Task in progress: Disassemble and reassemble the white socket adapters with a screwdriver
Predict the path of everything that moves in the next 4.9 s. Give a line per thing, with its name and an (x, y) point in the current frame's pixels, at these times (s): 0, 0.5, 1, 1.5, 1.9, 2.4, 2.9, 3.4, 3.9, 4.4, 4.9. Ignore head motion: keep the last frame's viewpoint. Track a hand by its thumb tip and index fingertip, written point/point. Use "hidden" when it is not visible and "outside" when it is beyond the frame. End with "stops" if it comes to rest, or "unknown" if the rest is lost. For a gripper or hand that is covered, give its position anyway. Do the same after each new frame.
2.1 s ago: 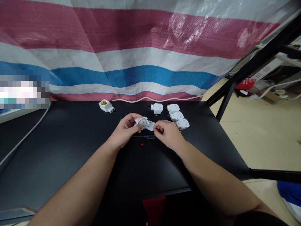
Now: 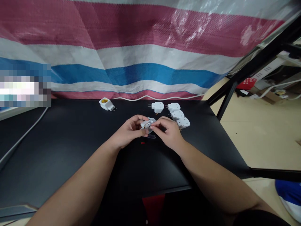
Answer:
white socket adapter body: (146, 125) (142, 120) (139, 117) (140, 118) (142, 121) (142, 120) (142, 121) (142, 120) (141, 119) stops
small red plastic piece: (142, 143) (142, 143) (143, 146) (152, 128) (152, 127) (149, 129) (149, 129) (149, 130) (149, 129) (149, 129) (152, 124)
left hand: (149, 133)/(148, 121) (144, 125)/(142, 115) (141, 119)/(136, 112) (142, 120)/(137, 114) (145, 124)/(141, 116) (145, 124)/(141, 116) (146, 125)/(141, 117) (145, 124)/(141, 116) (146, 124)/(140, 116) (144, 122)/(138, 115) (143, 122)/(136, 114)
right hand: (152, 127)/(151, 128) (147, 135)/(151, 133) (143, 146)/(142, 144) (152, 131)/(149, 123) (152, 129)/(147, 119) (150, 133)/(145, 123) (149, 132)/(146, 126) (149, 133)/(144, 122) (148, 132)/(145, 121) (148, 131)/(146, 124) (152, 125)/(151, 121)

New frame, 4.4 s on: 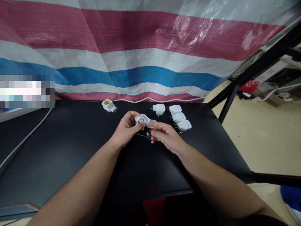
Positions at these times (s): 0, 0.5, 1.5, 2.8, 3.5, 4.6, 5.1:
white socket adapter body: (143, 120) (142, 119) (145, 123) (146, 126) (148, 128) (140, 123) (141, 123)
white adapter cover: (152, 123) (152, 123) (152, 123) (152, 123) (152, 123) (152, 130) (156, 134)
left hand: (146, 124)/(140, 117) (145, 124)/(138, 116) (148, 128)/(143, 120) (151, 132)/(146, 124) (152, 136)/(149, 125) (144, 129)/(141, 119) (145, 129)/(142, 120)
right hand: (149, 133)/(148, 126) (153, 127)/(153, 123) (151, 130)/(152, 125) (153, 128)/(153, 125) (153, 130)/(157, 129) (160, 134)/(148, 129) (155, 138)/(152, 130)

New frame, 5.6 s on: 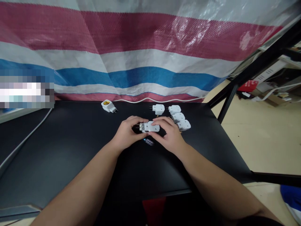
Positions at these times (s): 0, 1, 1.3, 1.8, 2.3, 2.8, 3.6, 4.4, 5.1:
white adapter cover: (152, 127) (150, 126) (149, 127) (149, 127) (150, 126) (150, 124) (151, 125) (152, 127) (148, 121)
left hand: (149, 133)/(149, 122) (151, 136)/(150, 123) (151, 137)/(150, 123) (151, 137)/(150, 124) (151, 137)/(150, 122) (150, 135)/(148, 122) (147, 124)/(148, 120) (147, 125)/(146, 122) (145, 126)/(143, 116)
right hand: (151, 131)/(152, 126) (152, 131)/(150, 125) (150, 133)/(150, 127) (150, 133)/(150, 127) (151, 132)/(151, 126) (152, 130)/(150, 125) (153, 126)/(154, 122) (151, 130)/(153, 123) (149, 142)/(150, 137)

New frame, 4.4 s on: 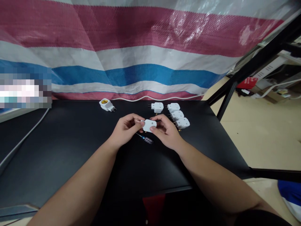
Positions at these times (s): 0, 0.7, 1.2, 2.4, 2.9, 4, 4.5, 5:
white socket adapter body: (149, 126) (150, 121) (162, 119) (158, 117) stops
white adapter cover: (150, 126) (151, 120) (163, 117) (159, 116) stops
blue-handled screwdriver: (145, 139) (145, 137) (143, 143) (141, 141) (146, 144) (165, 117) (156, 117) (158, 122)
white adapter with yellow label: (107, 105) (107, 105) (107, 105) (113, 106) (125, 108) (142, 128) (154, 138) (156, 139)
left hand: (145, 123)/(145, 121) (144, 124)/(142, 115) (154, 121)/(154, 114) (120, 109)/(119, 100) (127, 112)/(129, 102) (143, 132)/(141, 121) (153, 144)/(155, 134) (156, 146)/(157, 135)
right hand: (149, 128)/(151, 122) (148, 141)/(149, 136) (146, 147)/(147, 139) (150, 138)/(151, 125) (149, 146)/(148, 145) (161, 105)/(163, 110) (152, 119)/(154, 121) (151, 123)/(162, 126)

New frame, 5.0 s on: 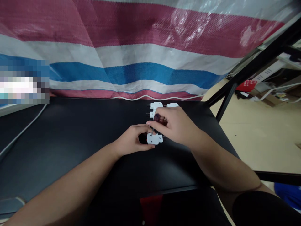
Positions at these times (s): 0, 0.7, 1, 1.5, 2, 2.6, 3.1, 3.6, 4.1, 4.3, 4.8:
blue-handled screwdriver: (157, 121) (154, 126) (155, 123) (155, 123) (152, 126) (152, 131) (155, 124) (153, 126) (153, 125) hidden hidden
white adapter with yellow label: (154, 139) (156, 146) (154, 143) stops
left hand: (154, 146)/(156, 135) (154, 155)/(157, 143) (153, 153)/(156, 141) (153, 148)/(152, 136) (153, 148)/(153, 137) (153, 149)/(154, 139) (153, 149)/(155, 138) (153, 150)/(152, 139) (152, 149)/(149, 140) (153, 149)/(152, 141) (152, 149)/(152, 140)
right hand: (149, 122)/(161, 126) (150, 130)/(157, 125) (150, 122)/(161, 123) (154, 121)/(155, 120) (150, 124)/(153, 122) (149, 125)/(154, 121) (151, 113)/(149, 123) (150, 116)/(148, 128) (151, 115)/(148, 127) (152, 118)/(150, 121) (149, 127)/(151, 124)

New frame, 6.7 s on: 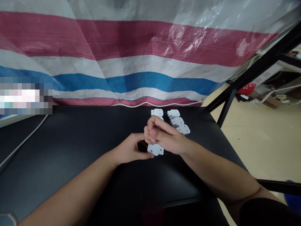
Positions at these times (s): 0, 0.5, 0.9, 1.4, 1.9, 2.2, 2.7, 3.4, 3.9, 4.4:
blue-handled screwdriver: hidden hidden hidden (156, 127) (156, 130) (155, 140) (157, 135) (154, 136) (152, 139) (150, 142)
right hand: (150, 130)/(151, 132) (150, 125)/(150, 129) (151, 129)/(152, 130) (157, 119)/(156, 125) (155, 121)/(156, 128) (150, 132)/(153, 133) (148, 134)/(163, 136) (152, 131)/(148, 136) (151, 131)/(148, 134) (150, 138)/(149, 145)

